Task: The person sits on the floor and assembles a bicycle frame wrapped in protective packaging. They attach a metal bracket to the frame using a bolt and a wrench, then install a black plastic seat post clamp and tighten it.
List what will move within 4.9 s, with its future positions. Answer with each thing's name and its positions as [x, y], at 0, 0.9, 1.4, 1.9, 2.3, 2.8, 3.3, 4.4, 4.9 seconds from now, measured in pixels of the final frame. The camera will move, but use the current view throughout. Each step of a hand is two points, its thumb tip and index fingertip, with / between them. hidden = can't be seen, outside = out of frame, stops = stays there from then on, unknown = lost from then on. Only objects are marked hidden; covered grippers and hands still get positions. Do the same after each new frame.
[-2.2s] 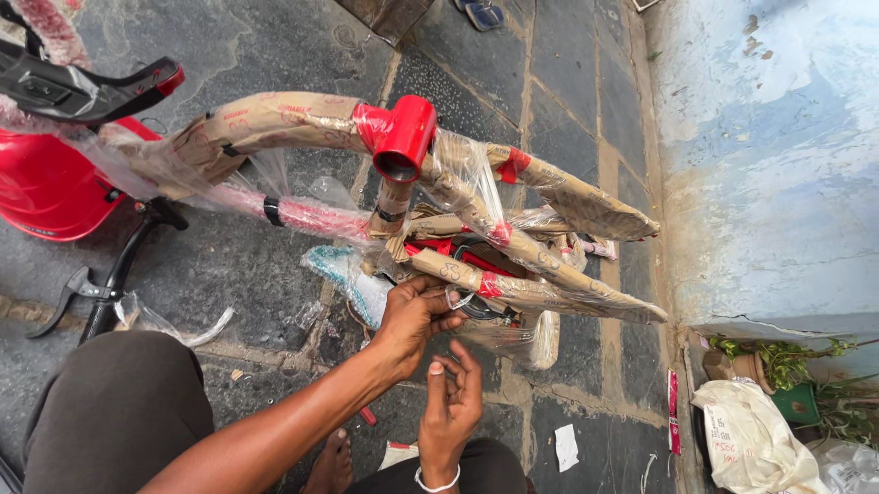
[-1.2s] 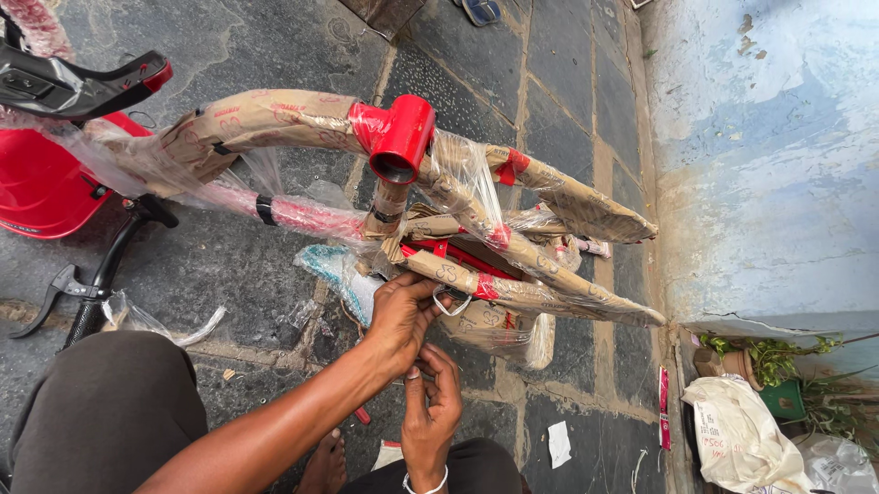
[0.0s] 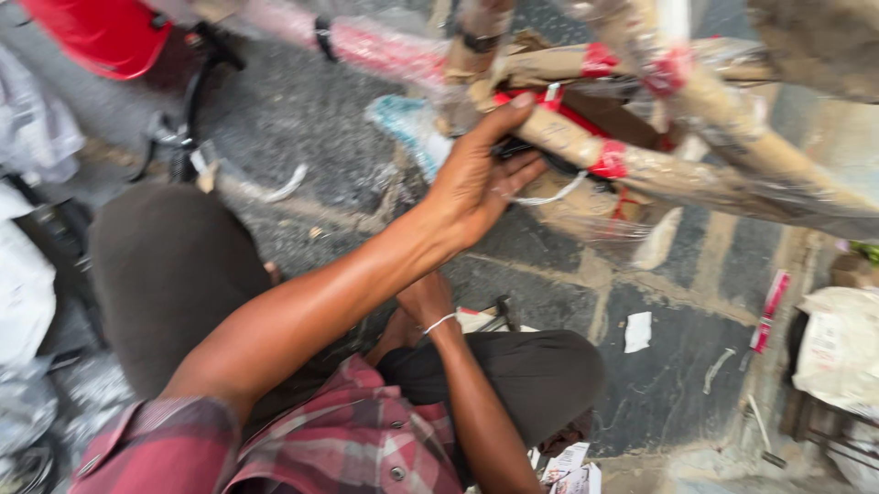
black plastic mudguard with metal bracket: hidden [68, 362] [125, 288] outside [286, 465] [437, 462] [449, 434] [445, 407] [453, 477]
black brake caliper: [515, 148] hidden hidden hidden hidden [588, 187] stops
left hand: [518, 109]/[531, 107] [421, 276]/[438, 278] [103, 290]/[84, 301] outside outside/[193, 410] [371, 355]/[428, 339] [410, 358]/[422, 341] [391, 328]/[414, 330] [374, 367]/[441, 326]
right hand: [399, 271]/[404, 263] [535, 258]/[540, 236] unknown

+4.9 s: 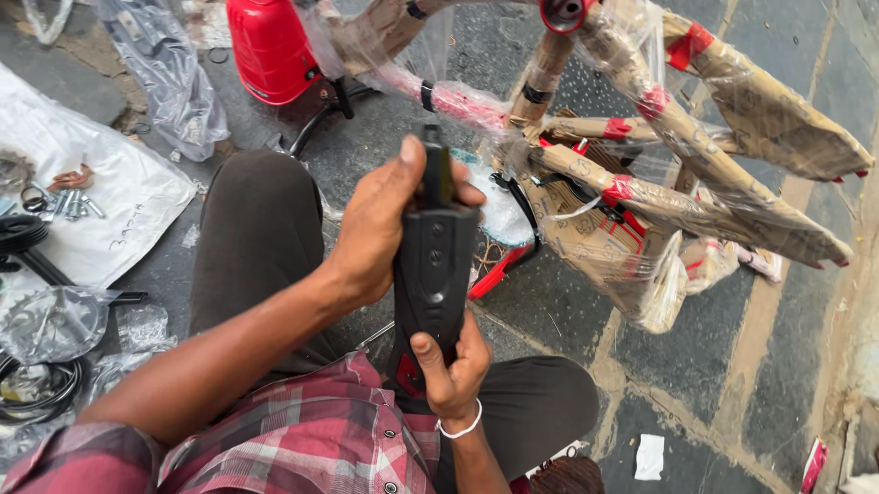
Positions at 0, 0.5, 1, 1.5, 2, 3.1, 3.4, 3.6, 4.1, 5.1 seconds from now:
black plastic mudguard with metal bracket: [434, 285] [435, 289] [429, 288] [430, 264] [536, 265] [584, 355] [475, 294] [472, 298] [628, 377] [408, 262]
clear plastic wrap on the rear carrier: [658, 285] [658, 285] [658, 285] [658, 285] [658, 285] [658, 285] [658, 285] [658, 285] [658, 285] [691, 260]
left hand: [414, 160]/[453, 189] [421, 138]/[459, 190] [440, 222]/[440, 239] [380, 168]/[409, 172] [421, 185]/[436, 184] [487, 323]/[502, 282] [370, 215]/[371, 216] [359, 209]/[359, 210] [423, 254]/[433, 255] [395, 242]/[393, 249]
right hand: [418, 334]/[434, 296] [425, 339]/[431, 297] [450, 299]/[445, 308] [463, 331]/[468, 321] [579, 353]/[603, 346] [628, 464]/[639, 467] [492, 341]/[495, 336] [489, 335]/[493, 327] [600, 416]/[608, 401] [669, 302]/[692, 262]

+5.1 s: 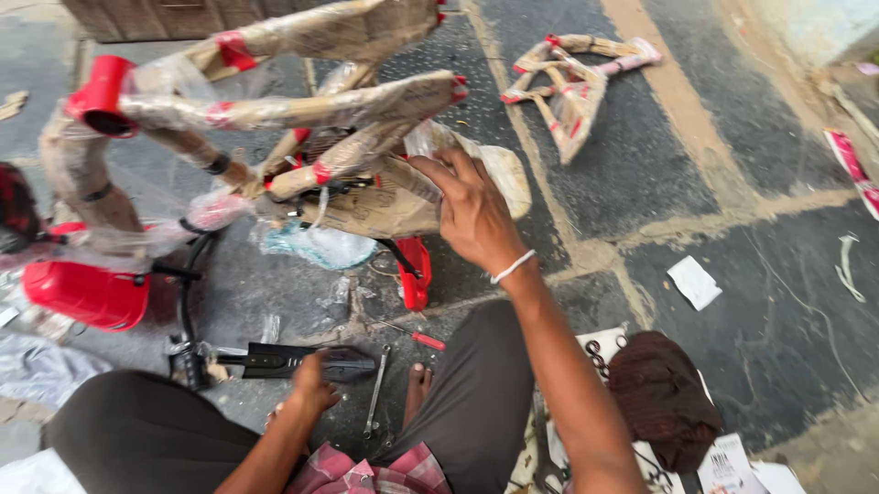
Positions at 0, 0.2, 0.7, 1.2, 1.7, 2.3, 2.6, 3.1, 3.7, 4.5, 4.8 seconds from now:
black plastic mudguard with metal bracket: [299, 362] [250, 386] stops
black brake caliper: [323, 192] [323, 192] [323, 192] [332, 207] [329, 208] [331, 205] [329, 211] [331, 217] [330, 211] [319, 211] [321, 209]
clear plastic wrap on the rear carrier: [437, 154] [439, 160] [431, 174] [447, 177] [449, 178] [450, 177] [469, 188] [469, 192] [487, 188] [476, 186] [485, 190]
left hand: [324, 341]/[331, 346] [335, 302]/[337, 303] [271, 233]/[335, 222] [274, 173]/[301, 162] [277, 173]/[298, 163] [279, 170]/[300, 158] [277, 172]/[299, 158] [281, 180]/[300, 166] [279, 173]/[299, 162] [271, 179]/[293, 164] [271, 179]/[296, 164]
right hand: [450, 198]/[421, 163] [450, 192]/[409, 161] [451, 196]/[418, 171] [466, 189]/[442, 181] [427, 129]/[442, 116] [453, 181]/[436, 170] [493, 213]/[467, 190] [456, 138]/[461, 130] [496, 171]/[500, 145] [467, 141]/[468, 141] [461, 138]/[466, 139]

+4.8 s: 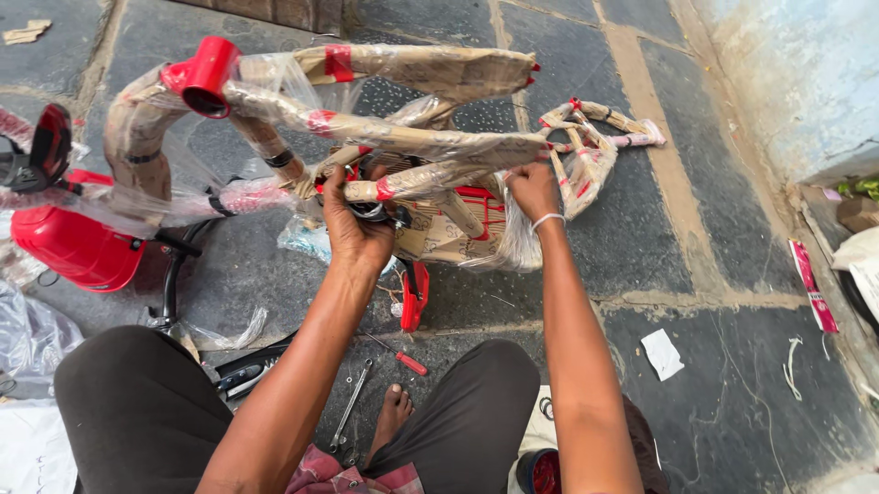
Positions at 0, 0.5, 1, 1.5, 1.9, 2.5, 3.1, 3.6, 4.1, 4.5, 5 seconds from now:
black plastic mudguard with metal bracket: [250, 370] [250, 370] [250, 370] [250, 370] [250, 370] [250, 370] [250, 370] [272, 322] [648, 226] [497, 181] [427, 181]
black brake caliper: [374, 211] [374, 213] [376, 213] [364, 216] [350, 200] [344, 192] [346, 193] [355, 202] [344, 206] [355, 220] [352, 219]
clear plastic wrap on the rear carrier: [516, 226] [510, 233] [504, 218] [525, 215] [522, 220] [507, 235] [498, 235] stops
left hand: [333, 169]/[357, 160] [341, 169]/[365, 164] [339, 173]/[361, 165] [323, 171]/[347, 163] [313, 159]/[339, 154] [305, 150]/[345, 148] [304, 156]/[339, 145] [318, 164]/[347, 161] [299, 170]/[330, 163] [338, 211]/[346, 194] [354, 211]/[361, 195]
right hand: [507, 172]/[510, 173] [493, 168]/[494, 157] [500, 213]/[508, 185] [534, 188]/[556, 166] [512, 162]/[526, 147] [506, 203]/[519, 197] [375, 320]/[375, 320] [380, 323]/[382, 318] [825, 285]/[837, 270] [654, 175]/[660, 167] [601, 184]/[594, 181]

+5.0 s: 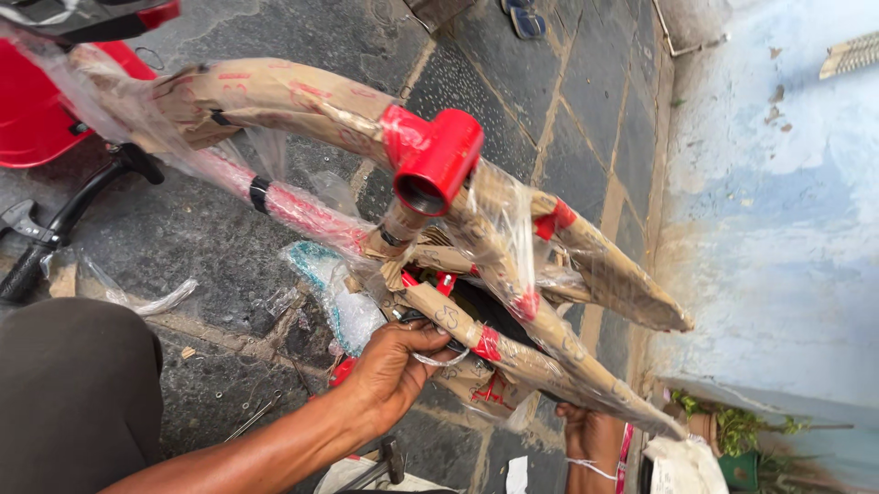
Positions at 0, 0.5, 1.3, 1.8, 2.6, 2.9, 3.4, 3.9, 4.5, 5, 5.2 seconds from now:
black plastic mudguard with metal bracket: [497, 318] [499, 317] [498, 318] [508, 365] [472, 372] [471, 361] [478, 349] [483, 346] [493, 363] [506, 365] [507, 374]
black brake caliper: [433, 336] [442, 342] [439, 349] [442, 347] [444, 326] [429, 313] [426, 314] [432, 314] [431, 321] [441, 319] [442, 323]
left hand: [443, 335]/[451, 315] [444, 339]/[451, 322] [443, 345]/[442, 322] [441, 341]/[442, 327] [446, 318]/[450, 311] [434, 316]/[440, 310] [428, 312]/[431, 304] [428, 313]/[432, 304] [430, 318]/[434, 311] [437, 313]/[441, 313] [440, 317]/[445, 315]
right hand: [598, 387]/[592, 377] [549, 387]/[548, 390] [547, 384]/[551, 385] [546, 386]/[550, 384] [570, 429]/[571, 432] [298, 417]/[307, 404] [255, 397]/[265, 390] [244, 385]/[255, 373] [229, 399]/[243, 374] outside outside

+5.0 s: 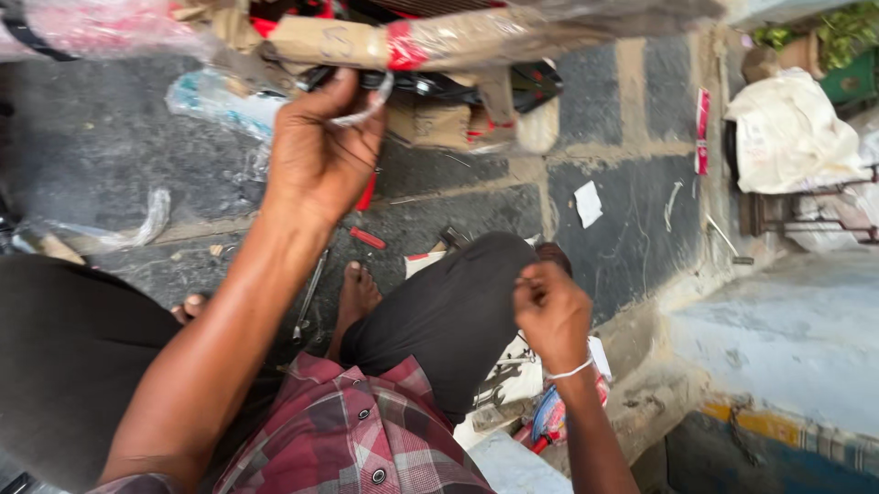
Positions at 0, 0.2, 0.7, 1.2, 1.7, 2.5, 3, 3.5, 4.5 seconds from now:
black plastic mudguard with metal bracket: [446, 85] [454, 95] [445, 95] [448, 93] [446, 93] [445, 104] [441, 96] [436, 105] [431, 105]
black brake caliper: [350, 80] [355, 84] [353, 85] [355, 82] [355, 83] [359, 97] [366, 89] [340, 86] [343, 78]
left hand: [339, 74]/[345, 71] [346, 76]/[352, 71] [339, 76]/[345, 71] [340, 76]/[347, 69] [338, 75]/[345, 69] [338, 83]/[342, 78] [356, 81]/[353, 73] [359, 80]/[358, 56] [369, 82]/[359, 68]
right hand: [510, 282]/[512, 272] [531, 289]/[536, 282] [540, 277]/[545, 271] [529, 297]/[534, 291] [537, 302]/[537, 291] [541, 292]/[539, 281] [522, 248]/[517, 229] [244, 25]/[216, 4] [299, 31]/[296, 12]

